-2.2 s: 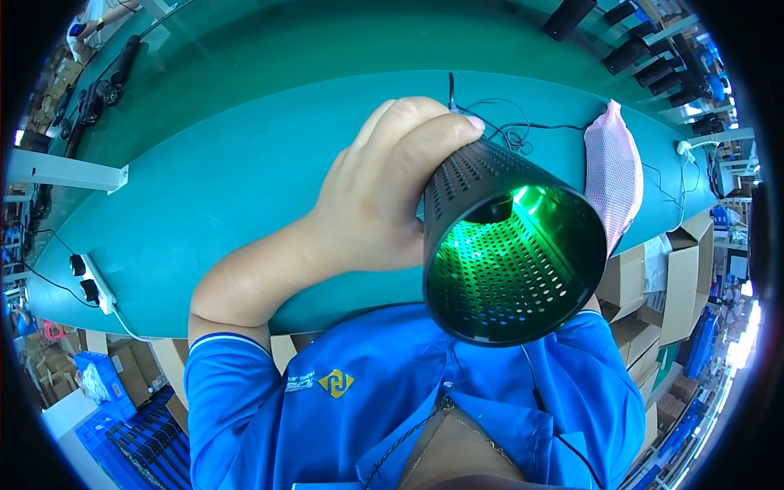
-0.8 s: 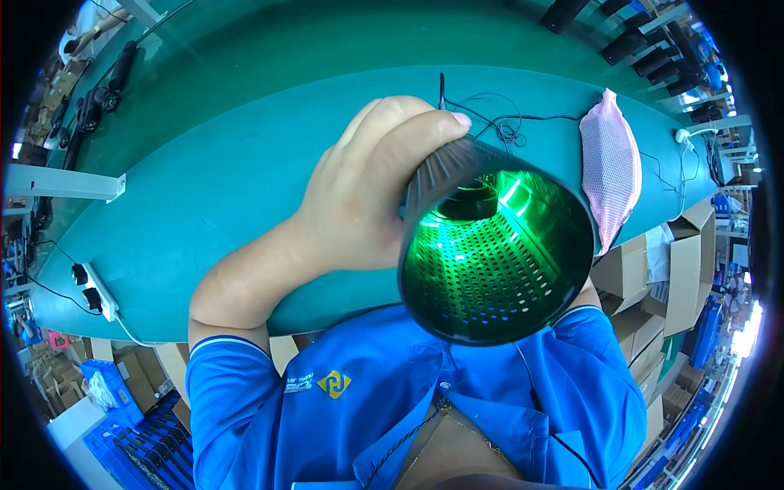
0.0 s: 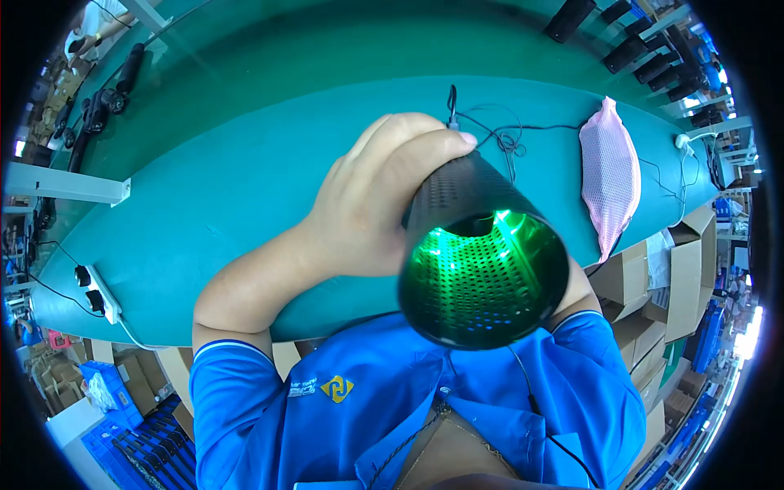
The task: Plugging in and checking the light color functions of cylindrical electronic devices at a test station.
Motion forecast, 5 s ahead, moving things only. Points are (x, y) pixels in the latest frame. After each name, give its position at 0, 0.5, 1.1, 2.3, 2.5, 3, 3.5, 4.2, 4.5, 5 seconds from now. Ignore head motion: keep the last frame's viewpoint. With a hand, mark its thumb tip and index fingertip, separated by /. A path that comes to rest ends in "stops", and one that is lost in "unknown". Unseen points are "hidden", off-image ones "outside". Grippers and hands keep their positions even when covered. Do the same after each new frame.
black perforated cylindrical device: (478, 245) (328, 71) outside outside (540, 9) stops
black perforated cylindrical device: (130, 69) (130, 69) (130, 69) (130, 69) (130, 69) (130, 69) (130, 69) (156, 54) (153, 67) (155, 110)
black perforated cylindrical device: hidden hidden hidden hidden hidden (111, 98) (111, 98) (132, 93) (139, 101) (187, 80)
black test cables with plugs: (500, 135) (500, 135) (565, 166) (583, 128) (546, 131) (499, 144) (489, 134) (502, 138) (504, 142) (482, 144)
left hand: (445, 217)/(466, 141) (336, 94)/(353, 71) (293, 47)/(364, 7) (530, 16)/outside (514, 17)/outside (158, 85)/(132, 77) (144, 80)/(128, 68) (156, 82)/(155, 68) (158, 87)/(157, 73) (146, 116)/(146, 105)
right hand: (440, 163)/(433, 171) (454, 247)/(440, 247) (534, 143)/(532, 125) (575, 112)/(553, 100) (556, 112)/(544, 101) (532, 121)/(525, 113) (461, 131)/(454, 134) (478, 129)/(472, 124) (467, 126)/(461, 120) (458, 108)/(443, 106)

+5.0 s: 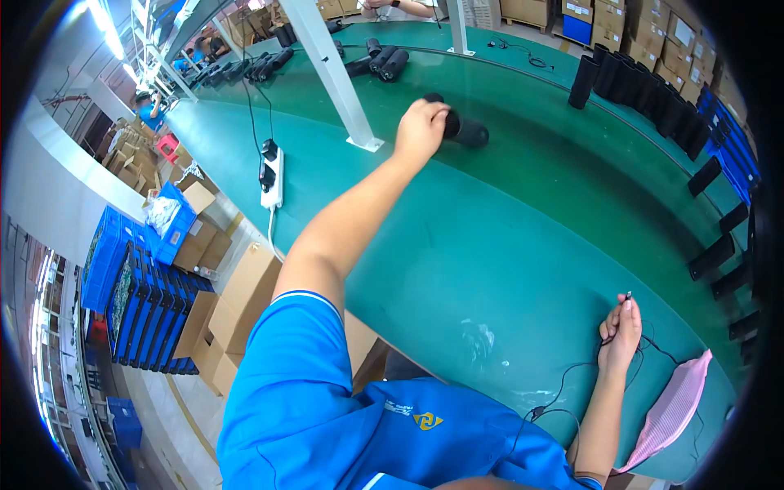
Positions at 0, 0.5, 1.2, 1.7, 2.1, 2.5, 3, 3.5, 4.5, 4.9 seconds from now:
black perforated cylindrical device: (463, 129) (608, 270) (585, 266) (608, 290) (600, 280) (594, 277) (594, 285) (592, 277) (604, 328) (601, 351)
black test cables with plugs: (625, 337) (632, 350) (629, 347) (633, 350) (630, 352) (631, 351) (625, 356) (626, 349) (645, 343) (645, 343)
left hand: (446, 121)/(449, 113) (566, 205)/(579, 219) (572, 266)/(582, 248) (569, 324)/(596, 285) (578, 293)/(590, 266) (572, 268)/(588, 279) (569, 274)/(590, 274) (568, 263)/(593, 266) (566, 340)/(594, 295) (567, 343)/(604, 304)
right hand: (628, 303)/(620, 295) (651, 325)/(641, 319) (608, 328)/(592, 343) (580, 345)/(575, 366) (580, 337)/(575, 339) (585, 341)/(611, 295) (564, 355)/(588, 296) (567, 337)/(585, 300) (557, 341)/(599, 296) (560, 339)/(601, 299)

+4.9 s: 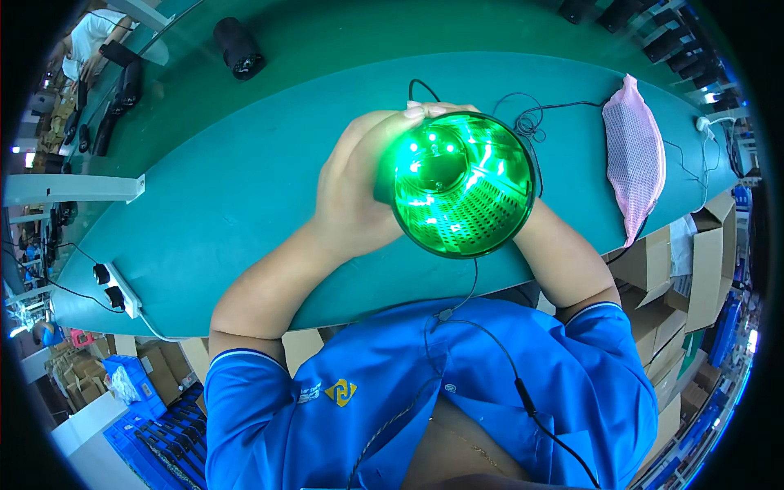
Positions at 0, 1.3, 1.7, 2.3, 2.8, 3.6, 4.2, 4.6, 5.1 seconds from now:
black perforated cylindrical device: (456, 181) (459, 193) (456, 197) (458, 197) (460, 199) (461, 196) (333, 201) (423, 253) (329, 110)
right hand: (419, 185)/(417, 111) (414, 181)/(417, 115) (416, 183)/(419, 117) (417, 176)/(419, 119) (416, 179)/(419, 119) (415, 193)/(420, 109) (441, 157)/(427, 138) (440, 161)/(422, 150) (429, 168)/(425, 146)

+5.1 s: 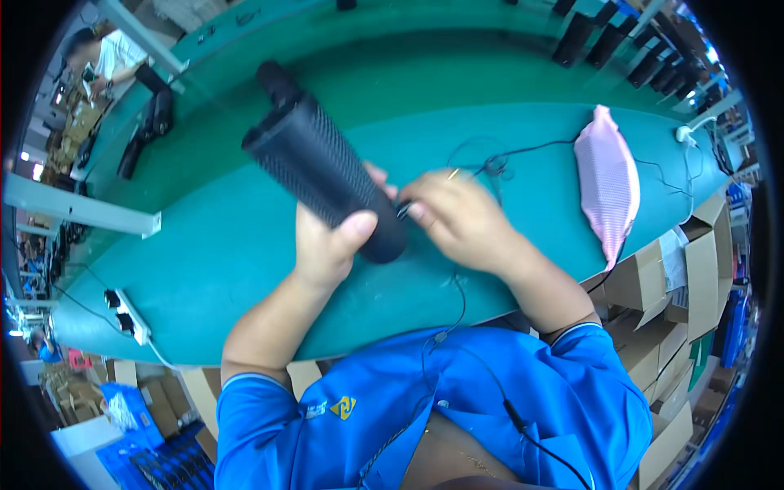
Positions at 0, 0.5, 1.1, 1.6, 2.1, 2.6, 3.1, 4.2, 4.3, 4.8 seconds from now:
black perforated cylindrical device: (328, 178) (375, 135) (609, 55) (552, 28) (557, 83) stops
black perforated cylindrical device: (277, 83) (277, 83) (277, 83) (277, 83) (277, 83) (300, 99) (350, 149) (353, 169) (351, 168) (346, 162)
black test cables with plugs: (472, 178) (501, 211) (568, 223) (552, 215) (534, 205) (514, 195) (516, 218) (517, 216) (517, 216) (511, 211)
left hand: (366, 221)/(350, 153) (386, 171)/(408, 96) (418, 46)/(397, 35) (505, 46)/(483, 28) (421, 39)/(389, 8) (292, 94)/(315, 94) (328, 156)/(370, 141) (386, 221)/(382, 158) (392, 227)/(381, 161) (352, 179)/(376, 151)
right hand: (411, 217)/(408, 199) (482, 197)/(479, 197) (740, 291)/(741, 287) unknown

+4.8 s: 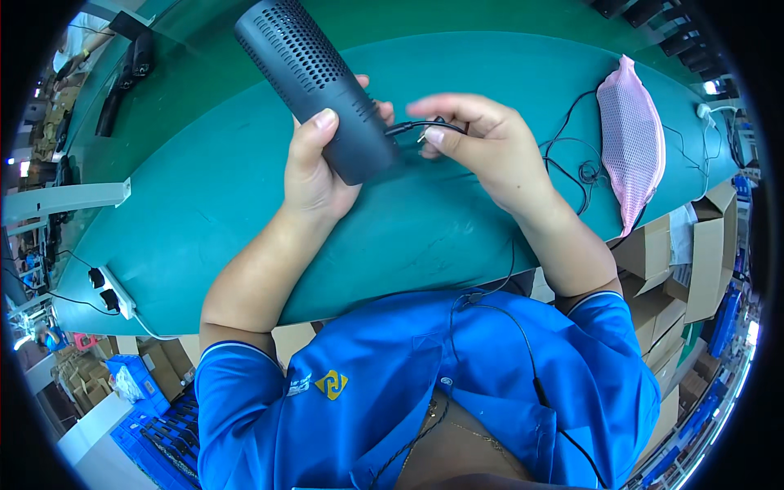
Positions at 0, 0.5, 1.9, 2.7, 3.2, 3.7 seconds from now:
black perforated cylindrical device: (318, 92) (328, 95) (327, 76) (418, 142) (454, 186) (453, 191)
black test cables with plugs: (533, 159) (534, 161) (528, 148) (549, 145) stops
left hand: (321, 112)/(355, 77) (331, 117)/(363, 81) (329, 102)/(352, 65) (422, 179)/(383, 97) (420, 175)/(406, 104) (421, 171)/(408, 107)
right hand: (427, 141)/(414, 107) (414, 160)/(408, 91) (425, 138)/(436, 146) (403, 178)/(402, 91) (402, 177)/(403, 103) (404, 171)/(404, 107)

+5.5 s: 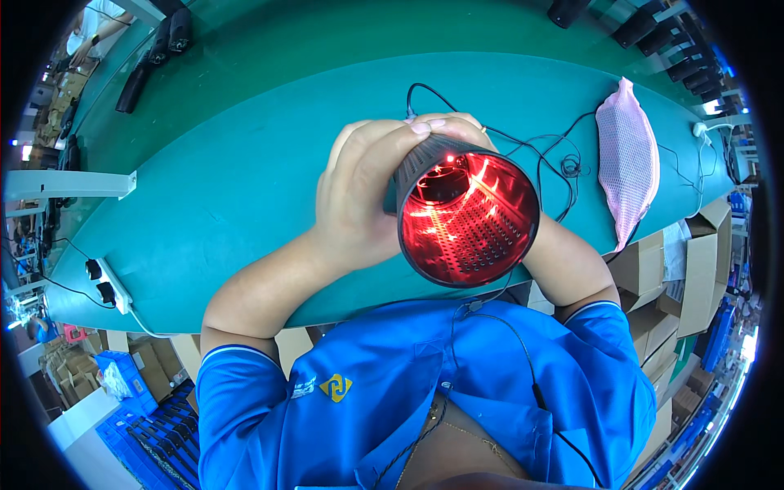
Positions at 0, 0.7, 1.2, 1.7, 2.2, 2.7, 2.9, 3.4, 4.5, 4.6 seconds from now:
black perforated cylindrical device: (463, 208) (462, 210) (465, 208) (445, 198) (342, 205) (479, 262) (469, 247) (484, 234) (340, 127) (323, 131)
black test cables with plugs: (549, 159) (549, 159) (549, 159) (549, 159) (549, 159) (549, 159) (549, 159) (549, 159) (561, 171) (565, 174)
left hand: (433, 190)/(432, 131) (430, 190)/(430, 130) (435, 193)/(430, 129) (418, 183)/(407, 117) (406, 201)/(385, 120) (441, 213)/(436, 144) (442, 214)/(439, 139) (440, 214)/(441, 132) (357, 161)/(344, 83) (324, 145)/(329, 76)
right hand: (414, 187)/(421, 123) (412, 189)/(418, 122) (412, 181)/(420, 109) (436, 163)/(444, 94) (439, 161)/(413, 146) (439, 173)/(415, 155) (458, 180)/(432, 159) (461, 176)/(433, 155) (437, 172)/(430, 165) (476, 152)/(466, 146)

